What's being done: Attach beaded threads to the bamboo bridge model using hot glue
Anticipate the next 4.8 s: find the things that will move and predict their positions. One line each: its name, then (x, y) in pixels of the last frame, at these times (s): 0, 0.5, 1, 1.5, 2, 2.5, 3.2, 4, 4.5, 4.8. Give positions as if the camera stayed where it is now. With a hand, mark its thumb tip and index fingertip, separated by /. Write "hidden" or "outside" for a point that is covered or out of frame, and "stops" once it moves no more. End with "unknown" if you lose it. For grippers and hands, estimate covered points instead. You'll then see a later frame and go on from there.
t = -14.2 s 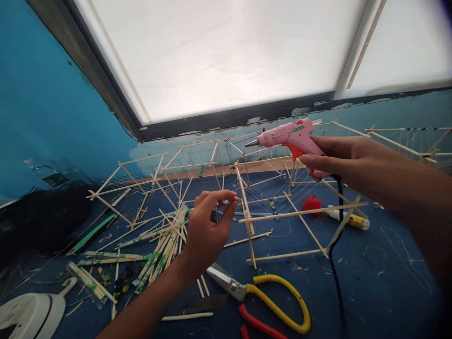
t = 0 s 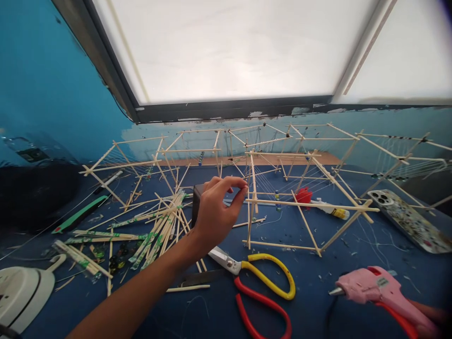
thin beaded thread: (261, 192) (265, 193) (262, 193) (261, 192) (263, 194) (258, 205) (273, 209) (267, 201) (264, 204) (267, 202)
left hand: (244, 190)/(246, 189) (245, 191)/(248, 189) (245, 190)/(247, 188) (245, 189)/(245, 186) (247, 191)/(247, 187) (253, 212)/(253, 208) (268, 211)/(262, 212) (266, 209)/(260, 207) (260, 206)/(257, 206) (261, 218)/(258, 215)

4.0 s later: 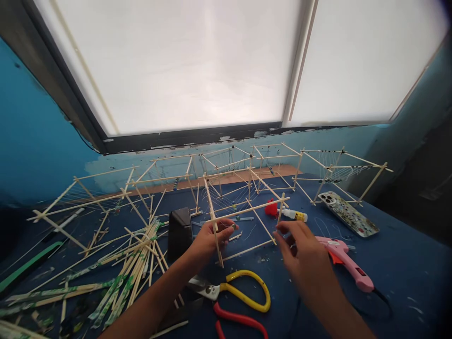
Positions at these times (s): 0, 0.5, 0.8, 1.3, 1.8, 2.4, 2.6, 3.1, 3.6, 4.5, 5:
thin beaded thread: (238, 218) (236, 222) (239, 219) (235, 214) (233, 203) (237, 194) (237, 196) (239, 194) (237, 188) (250, 187) (249, 188)
left hand: (237, 227)/(234, 226) (232, 225)/(232, 225) (235, 236)/(234, 233) (201, 245)/(200, 244) (226, 185)/(227, 189) (238, 207)/(238, 192) (236, 204)/(234, 197) (242, 195)/(240, 196) (239, 192)/(238, 194) (246, 205)/(251, 204) (242, 195)/(245, 198)
right hand: (276, 231)/(272, 229) (240, 230)/(243, 242) (245, 224)/(247, 235) (237, 214)/(234, 217) (234, 206)/(235, 211) (232, 196)/(230, 200) (234, 195)/(231, 196) (280, 210)/(270, 206) (238, 191)/(239, 198) (254, 180)/(254, 191) (259, 189)/(262, 197)

